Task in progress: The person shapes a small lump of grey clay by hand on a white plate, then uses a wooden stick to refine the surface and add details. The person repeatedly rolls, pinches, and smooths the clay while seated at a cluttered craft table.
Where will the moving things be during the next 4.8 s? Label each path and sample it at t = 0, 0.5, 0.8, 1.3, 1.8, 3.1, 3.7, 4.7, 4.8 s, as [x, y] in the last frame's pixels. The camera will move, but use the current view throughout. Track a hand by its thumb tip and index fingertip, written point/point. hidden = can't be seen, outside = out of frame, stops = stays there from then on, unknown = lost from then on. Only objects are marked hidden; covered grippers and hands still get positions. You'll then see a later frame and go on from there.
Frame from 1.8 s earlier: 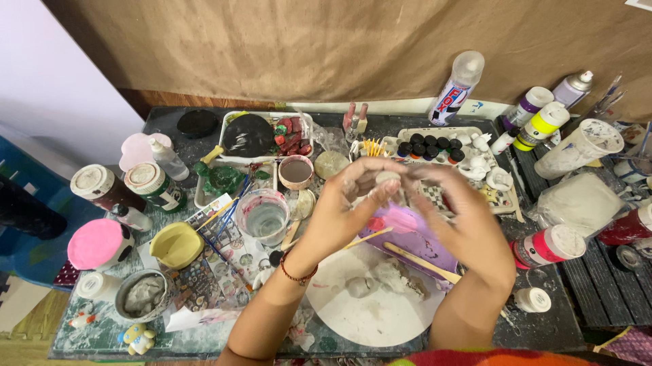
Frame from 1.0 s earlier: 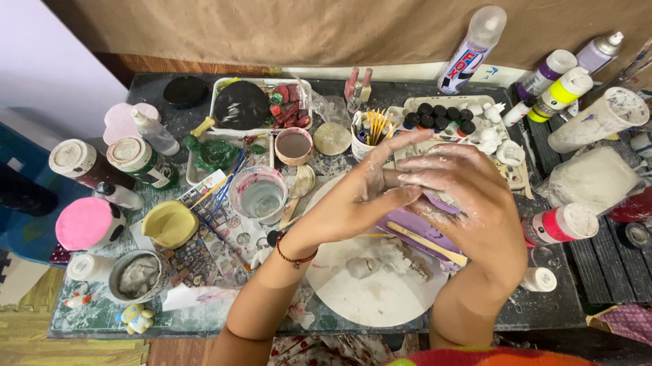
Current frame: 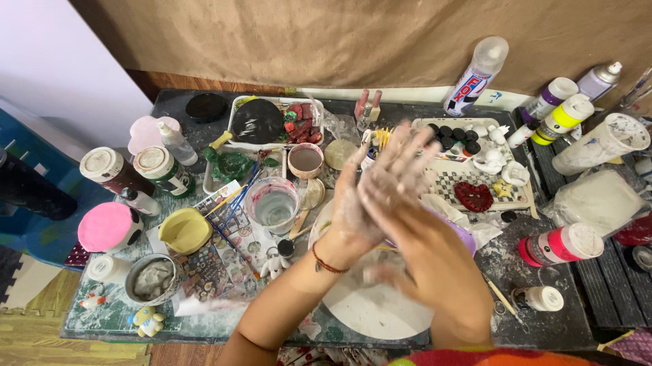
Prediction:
small grey clay ball: hidden [376, 192] [393, 201] [440, 210] [438, 227] [435, 224] [437, 223] [439, 203] [439, 204]
left hand: [361, 143]/[411, 122] [344, 141]/[399, 116] [361, 149]/[409, 120] [431, 216]/[449, 200] [436, 237]/[444, 222] [430, 240]/[440, 222] [424, 228]/[442, 216] [426, 203]/[442, 192] [428, 202]/[440, 196]
right hand: [364, 274]/[370, 184] [385, 247]/[377, 177] [391, 227]/[388, 186] [430, 211]/[453, 194] [425, 234]/[439, 206] [425, 239]/[441, 209] [425, 238]/[445, 202] [436, 214]/[451, 189] [439, 215]/[453, 191]

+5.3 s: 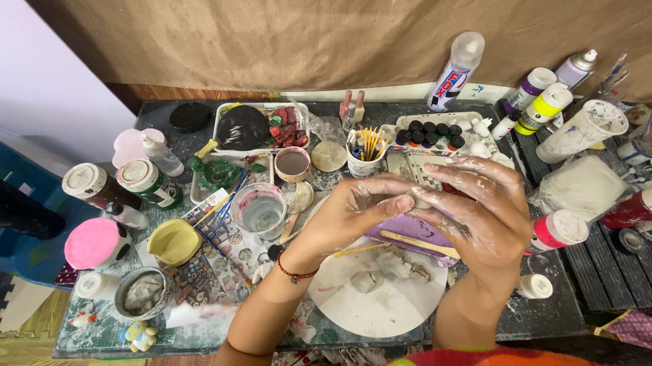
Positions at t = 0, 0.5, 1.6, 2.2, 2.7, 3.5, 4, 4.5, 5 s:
small grey clay ball: [419, 200] [418, 203] [417, 209] [416, 208] [416, 208] [366, 217] [333, 269] [336, 278] [344, 285]
left hand: [403, 205]/[417, 196] [407, 209]/[419, 198] [408, 216]/[423, 204] [404, 208]/[419, 173] [401, 209]/[415, 170] [362, 230]/[370, 210] [332, 280]/[332, 257] [341, 296]/[339, 272] [344, 305]/[346, 276]
right hand: [408, 212]/[423, 186] [409, 212]/[420, 187] [409, 219]/[421, 192] [410, 216]/[421, 190] [404, 221]/[419, 189] [391, 245]/[401, 200] [363, 295]/[358, 267] [353, 300]/[354, 265] [362, 313]/[367, 274]

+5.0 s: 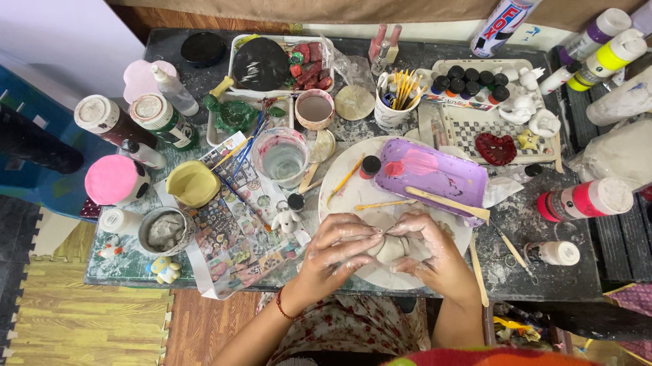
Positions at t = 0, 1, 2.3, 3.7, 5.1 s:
small grey clay ball: [375, 245] [384, 248] [377, 241] [414, 244] [358, 229]
rounded grey clay figure: [393, 248] [400, 250] [393, 243] [411, 255] [384, 245]
left hand: [373, 265]/[380, 238] [379, 264]/[374, 227] [378, 259]/[374, 225] [390, 275]/[383, 220] [363, 246]/[362, 218]
right hand: [389, 272]/[397, 234] [398, 271]/[399, 228] [387, 256]/[398, 231] [426, 257]/[404, 227] [393, 227]/[392, 201]

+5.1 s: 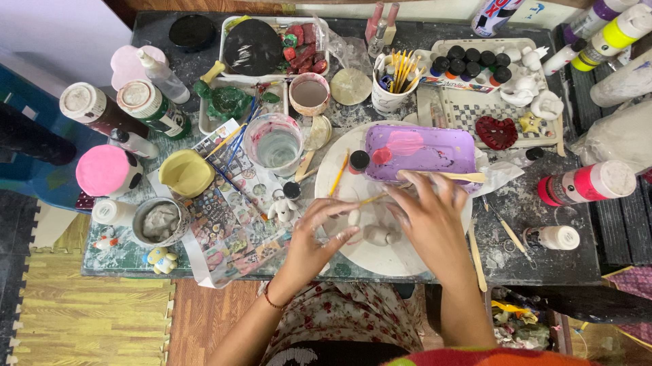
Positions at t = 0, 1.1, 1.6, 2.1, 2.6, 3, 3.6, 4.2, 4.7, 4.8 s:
small grey clay ball: [354, 218] [339, 223] [339, 226] [339, 227] [338, 226] [340, 227] hidden hidden hidden hidden
thin yellow wooden sculpting stick: [379, 196] [366, 246] [363, 242] [358, 241] [355, 240] [365, 246] [401, 253] [452, 242] [448, 250] [440, 249]
left hand: [358, 235]/[357, 207] [338, 233]/[330, 211] [340, 237]/[334, 217] [341, 236]/[333, 218] [341, 234]/[328, 217] [343, 238]/[333, 212] [365, 229]/[362, 210] [415, 219]/[421, 205] [418, 208]/[422, 182] [419, 216]/[414, 172]
right hand: [389, 215]/[388, 189] [364, 252]/[373, 246] [365, 249]/[372, 243] [359, 254]/[365, 246] [354, 252]/[360, 244] [365, 258]/[372, 250] [399, 255]/[407, 252] [446, 246]/[458, 243] [436, 246]/[444, 240] [426, 247]/[432, 237]

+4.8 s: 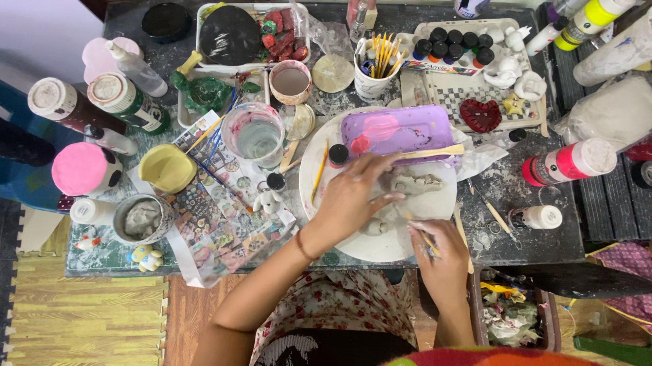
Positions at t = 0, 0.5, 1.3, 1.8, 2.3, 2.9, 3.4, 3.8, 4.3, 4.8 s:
small grey clay ball: hidden hidden hidden hidden hidden [340, 124] [351, 124] [369, 143] [400, 152] [461, 151]
thin yellow wooden sculpting stick: [423, 234] [402, 215] stops
left hand: [401, 201]/[395, 157] [332, 228]/[330, 218] [318, 190]/[367, 167] [286, 159]/[340, 120] [301, 105]/[389, 58] [217, 40]/outside [275, 45]/outside [283, 45]/outside [298, 57]/outside [443, 169]/[450, 142]
right hand: [410, 232]/[415, 223] [416, 226]/[418, 214] [346, 236]/[345, 215] [351, 314]/[341, 236] [366, 265]/[347, 174] [394, 198]/[362, 121] [399, 170]/[355, 116] [433, 172]/[367, 131] [390, 174]/[392, 132] [438, 162]/[484, 140]

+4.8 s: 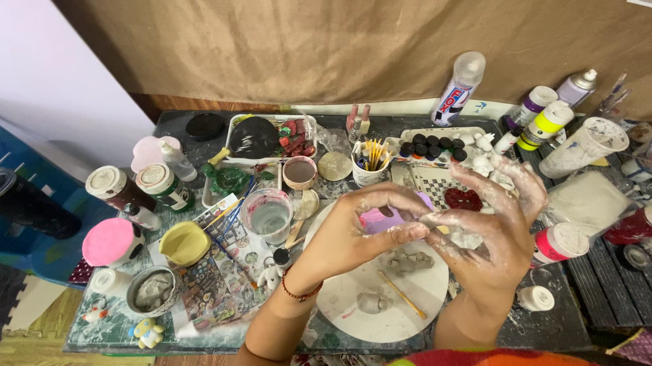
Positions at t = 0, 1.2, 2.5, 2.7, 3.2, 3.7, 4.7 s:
small grey clay ball: [427, 223] [431, 238] [435, 238] [435, 240] [433, 241] [423, 233] [428, 228]
left hand: [416, 236]/[419, 217] [422, 249]/[429, 240] [429, 245]/[436, 231] [429, 253]/[437, 232] [425, 251]/[434, 239] [418, 237]/[435, 234] [422, 232]/[437, 233]
right hand: [412, 232]/[440, 214] [414, 246]/[424, 220] [422, 252]/[436, 222] [419, 248]/[430, 219] [425, 260]/[445, 228] [425, 246]/[447, 220] [428, 236]/[449, 215]

